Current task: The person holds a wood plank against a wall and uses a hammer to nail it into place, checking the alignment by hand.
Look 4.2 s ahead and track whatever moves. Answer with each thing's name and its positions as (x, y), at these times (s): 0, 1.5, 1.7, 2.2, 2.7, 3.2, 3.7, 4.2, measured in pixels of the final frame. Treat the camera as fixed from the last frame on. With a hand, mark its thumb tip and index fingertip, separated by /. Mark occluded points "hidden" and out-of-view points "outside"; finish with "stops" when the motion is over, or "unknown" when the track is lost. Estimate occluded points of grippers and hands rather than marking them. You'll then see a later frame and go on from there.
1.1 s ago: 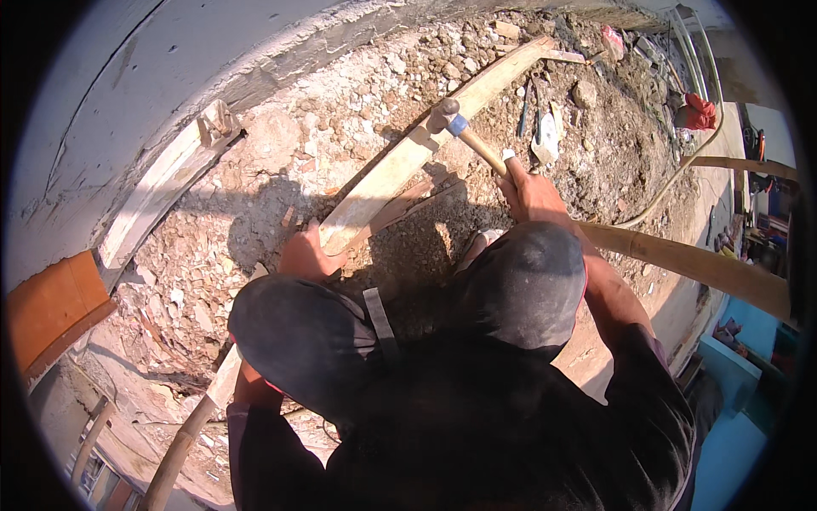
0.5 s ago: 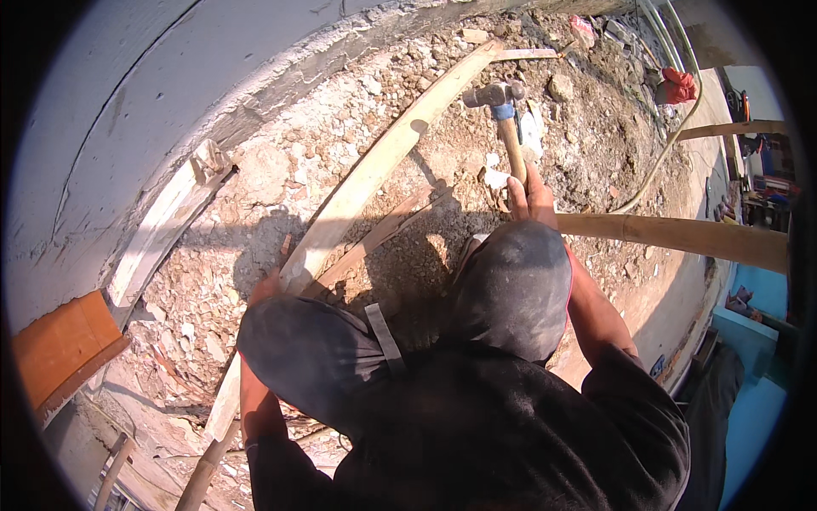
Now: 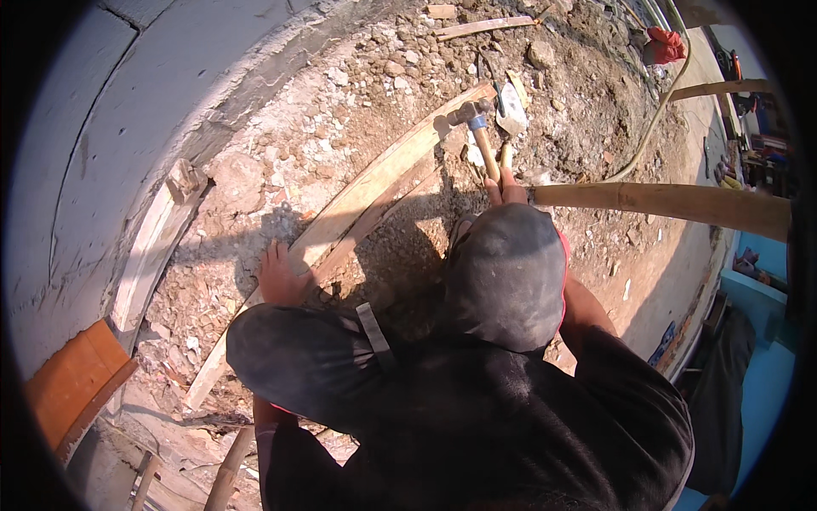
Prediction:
wooden-handled hammer with blue tape: (485, 148) (485, 156) (489, 153) (497, 118) (457, 157) (449, 150) (471, 113) (420, 112)
long pale wood plank: (319, 238) (308, 234) (306, 246) (295, 269) (295, 268) (294, 269) (288, 257) (207, 131)
left hand: (312, 272)/(286, 243) (283, 319)/(261, 281) (274, 349)/(253, 315) (251, 381)/(238, 360) (250, 383)/(240, 361) (254, 378)/(243, 359) (250, 376)/(230, 350) (204, 355)/(183, 314)
right hand: (491, 179)/(500, 178) (487, 184)/(495, 187) (495, 178)/(503, 179) (490, 147)/(497, 146) (483, 174)/(489, 173) (458, 179)/(465, 177) (467, 111)/(472, 117) (474, 92)/(491, 90)

